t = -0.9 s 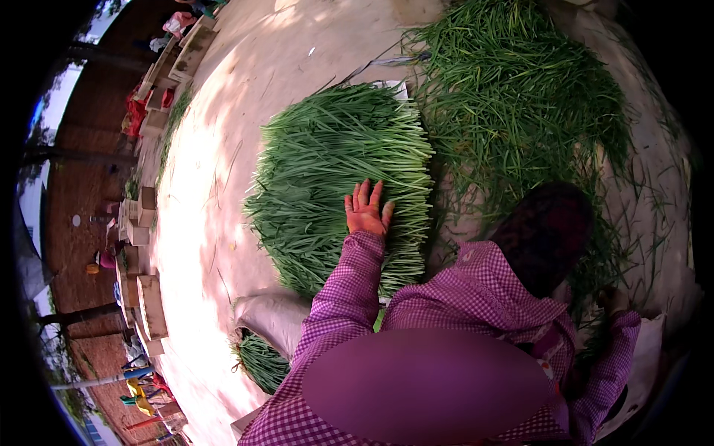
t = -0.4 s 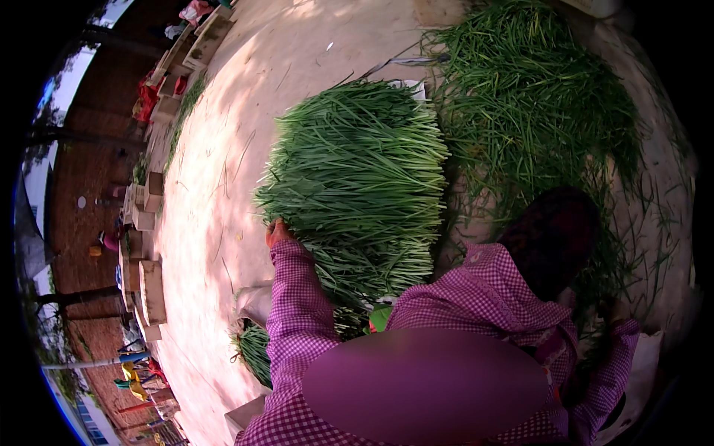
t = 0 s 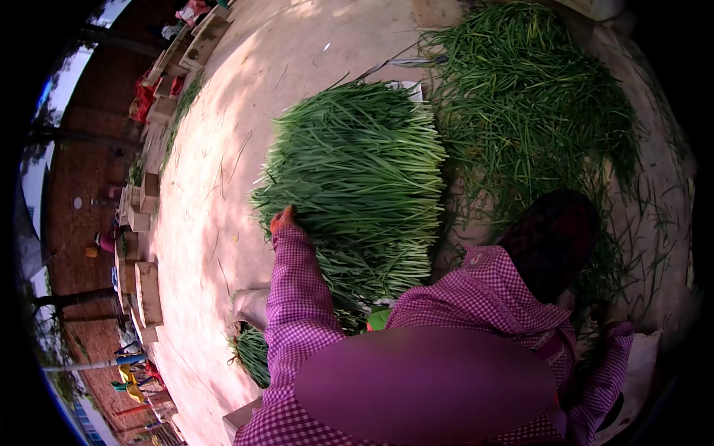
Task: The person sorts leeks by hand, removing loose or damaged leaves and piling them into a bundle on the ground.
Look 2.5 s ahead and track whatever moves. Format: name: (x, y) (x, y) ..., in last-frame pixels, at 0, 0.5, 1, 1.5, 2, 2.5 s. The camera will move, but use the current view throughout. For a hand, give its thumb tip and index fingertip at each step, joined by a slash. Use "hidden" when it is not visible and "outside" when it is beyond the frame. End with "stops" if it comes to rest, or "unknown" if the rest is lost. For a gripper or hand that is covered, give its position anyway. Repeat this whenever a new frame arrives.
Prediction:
small damaged leek leaf piece: hidden (289, 217) (244, 240) hidden hidden hidden
left hand: (290, 203)/(289, 211) (280, 211)/(286, 212) (247, 232)/(252, 235) (268, 210)/(274, 212) (270, 215)/(275, 216) (275, 212)/(275, 213)

